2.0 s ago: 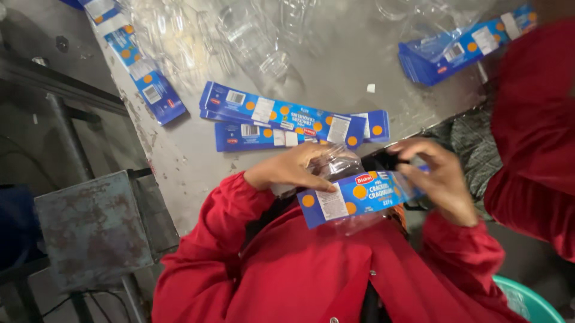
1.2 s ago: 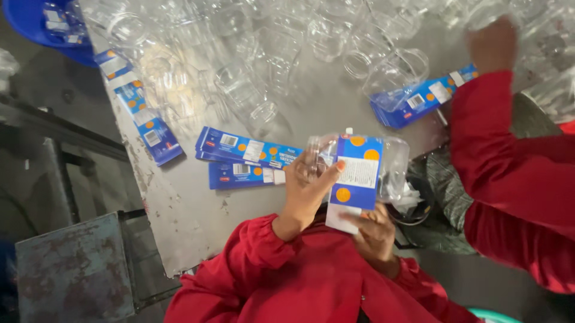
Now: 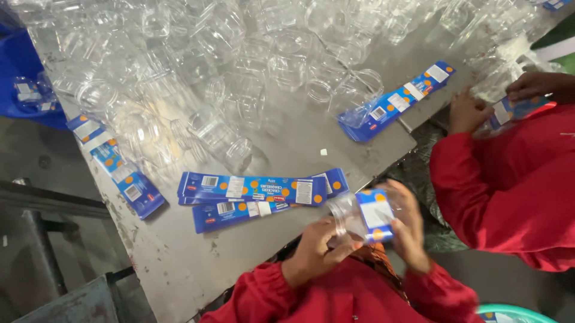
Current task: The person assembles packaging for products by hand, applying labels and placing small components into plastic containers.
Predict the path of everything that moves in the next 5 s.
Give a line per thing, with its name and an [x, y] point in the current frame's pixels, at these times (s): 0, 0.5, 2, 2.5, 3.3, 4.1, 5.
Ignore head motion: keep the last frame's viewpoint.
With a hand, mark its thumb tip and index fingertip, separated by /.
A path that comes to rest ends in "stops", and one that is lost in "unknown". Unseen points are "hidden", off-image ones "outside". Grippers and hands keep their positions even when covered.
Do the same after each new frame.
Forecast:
blue cracker label: [254, 188] [254, 188] [323, 227] [309, 209] [315, 232] [301, 213] [303, 204]
left hand: [351, 239]/[348, 210] [296, 209]/[299, 198] [306, 215]/[307, 211] [292, 200]/[291, 191] [301, 234]/[295, 216] [307, 224]/[307, 221] [293, 200]/[293, 198]
right hand: [393, 222]/[393, 183] [368, 236]/[367, 217] [345, 195]/[341, 203] [311, 235]/[310, 230] [341, 226]/[341, 225] [317, 223]/[315, 212] [329, 242]/[332, 222]

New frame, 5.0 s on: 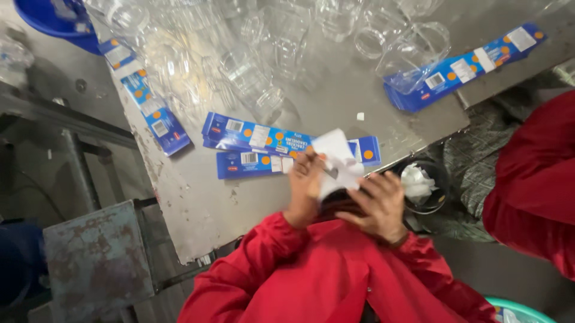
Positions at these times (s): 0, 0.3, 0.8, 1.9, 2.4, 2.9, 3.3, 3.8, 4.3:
clear plastic jar: [251, 79] [251, 79] [335, 205] [380, 174] [354, 158] [363, 172] [368, 173] [470, 238] hidden
blue cracker label: [336, 163] [398, 172] [439, 198] [376, 176] [359, 164] [372, 175] [381, 175] [469, 237] hidden
left hand: [320, 157]/[321, 154] [302, 109]/[292, 93] [323, 161]/[327, 163] [354, 187]/[357, 145] [344, 164]/[333, 133] [357, 187]/[343, 145] [370, 197]/[351, 151] [379, 211]/[383, 192] [324, 167]/[326, 140]
right hand: [350, 206]/[359, 187] [414, 174]/[413, 169] [455, 179]/[454, 178] [420, 172]/[410, 168] [351, 206]/[353, 208] [376, 189]/[383, 180] [385, 183]/[416, 151] [485, 253]/[499, 214] [420, 228]/[423, 211]

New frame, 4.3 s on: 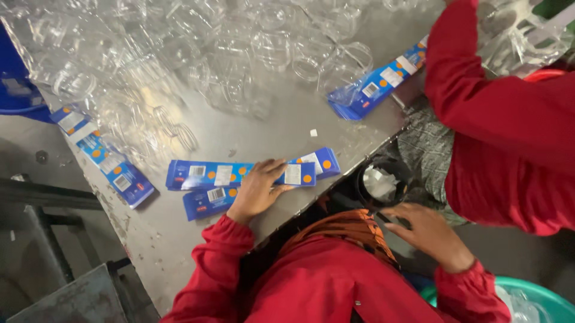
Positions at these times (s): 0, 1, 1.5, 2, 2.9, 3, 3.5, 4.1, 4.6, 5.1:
blue cracker label: [241, 174] [243, 172] [239, 177] [327, 152] [302, 196] [303, 191] [301, 194] [311, 195] [289, 194] [294, 212]
left hand: [289, 189]/[286, 164] [271, 190]/[278, 182] [281, 186]/[274, 183] [273, 188]/[269, 163] [294, 201]/[295, 198] [294, 201]/[292, 197] [290, 196]/[288, 193] [275, 197]/[268, 184] [247, 197]/[244, 191] [292, 213]/[292, 212]
right hand: [388, 226]/[388, 210] [307, 177]/[305, 171] [302, 185]/[299, 175] [402, 126]/[402, 126] [326, 173]/[318, 180] [305, 202]/[307, 193] [337, 169]/[331, 171] [323, 202]/[323, 204] [338, 186]/[336, 183] [300, 214]/[301, 208]

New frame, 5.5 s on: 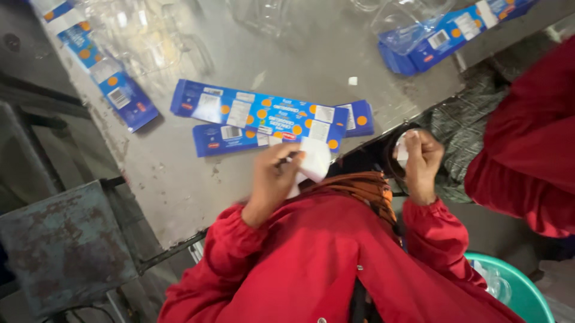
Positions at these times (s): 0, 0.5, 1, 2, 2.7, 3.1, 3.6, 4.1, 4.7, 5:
clear plastic jar: [171, 54] [171, 54] [171, 54] [317, 184] [369, 178] [377, 154] [355, 149] [368, 161] [378, 163] hidden
blue cracker label: [311, 161] [304, 150] [382, 148] [380, 194] [367, 176] [373, 156] [359, 148] [369, 156] [388, 160] hidden
left hand: [303, 154]/[302, 146] [285, 142]/[285, 139] [190, 51]/outside [315, 181]/[312, 158] [342, 187]/[352, 136] [354, 171]/[348, 120] [342, 145]/[327, 107] [349, 185]/[339, 126] [358, 192]/[356, 158] [309, 143]/[312, 133]
right hand: [410, 134]/[405, 149] [344, 184]/[357, 159] [403, 146]/[401, 142] [386, 172]/[386, 171] [385, 162]/[384, 148] [424, 136]/[400, 129] [357, 188]/[346, 188] [358, 197]/[367, 195] [395, 172]/[411, 124] [449, 221]/[461, 202]

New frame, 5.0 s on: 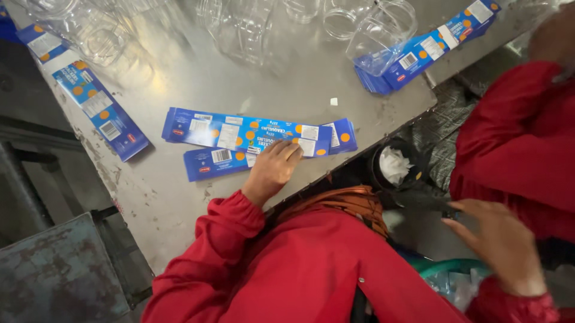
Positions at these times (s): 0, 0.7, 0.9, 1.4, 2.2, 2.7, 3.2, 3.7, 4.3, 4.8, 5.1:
blue cracker label: [247, 135] [367, 112] [432, 94] [342, 153] [334, 154] [332, 159] [336, 163] [320, 171] [329, 192] [331, 211] [318, 198]
left hand: [299, 159]/[301, 150] [292, 146]/[292, 128] [329, 180]/[323, 151] [302, 177]/[306, 176] [312, 174]/[310, 173] [309, 174]/[312, 168] [309, 175]/[309, 169] [303, 161]/[300, 157] [301, 185]/[301, 183] [327, 206]/[321, 195] [313, 187]/[310, 187]
right hand: [438, 225]/[448, 205] [459, 114]/[453, 114] [385, 164]/[382, 159] [309, 179]/[313, 174] [322, 174]/[324, 163] [327, 165]/[322, 160] [335, 151]/[329, 156] [319, 200]/[319, 178] [336, 188]/[342, 183] [330, 196]/[330, 198] [318, 188]/[323, 179]

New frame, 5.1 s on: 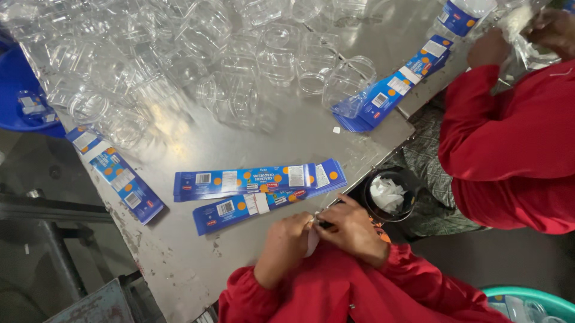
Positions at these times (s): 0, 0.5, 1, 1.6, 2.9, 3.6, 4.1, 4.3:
clear plastic jar: [234, 97] [234, 97] [234, 97] [234, 97] [288, 200] [312, 227] [340, 194] [314, 182]
blue cracker label: [314, 233] [303, 215] [281, 201] [357, 196] [425, 186] [330, 232] [339, 198] [331, 186]
left hand: [312, 225]/[309, 226] [298, 214]/[297, 208] [264, 196]/[268, 192] [262, 116]/[247, 97] [284, 201]/[276, 192] [303, 241]/[314, 211] [309, 196]/[307, 173] [306, 183]/[301, 171]
right hand: [316, 226]/[320, 217] [374, 183]/[364, 183] [348, 198]/[360, 180] [376, 197]/[373, 192] [449, 175]/[449, 173] [373, 206]/[373, 196] [395, 193]/[383, 193] [354, 230]/[347, 222]

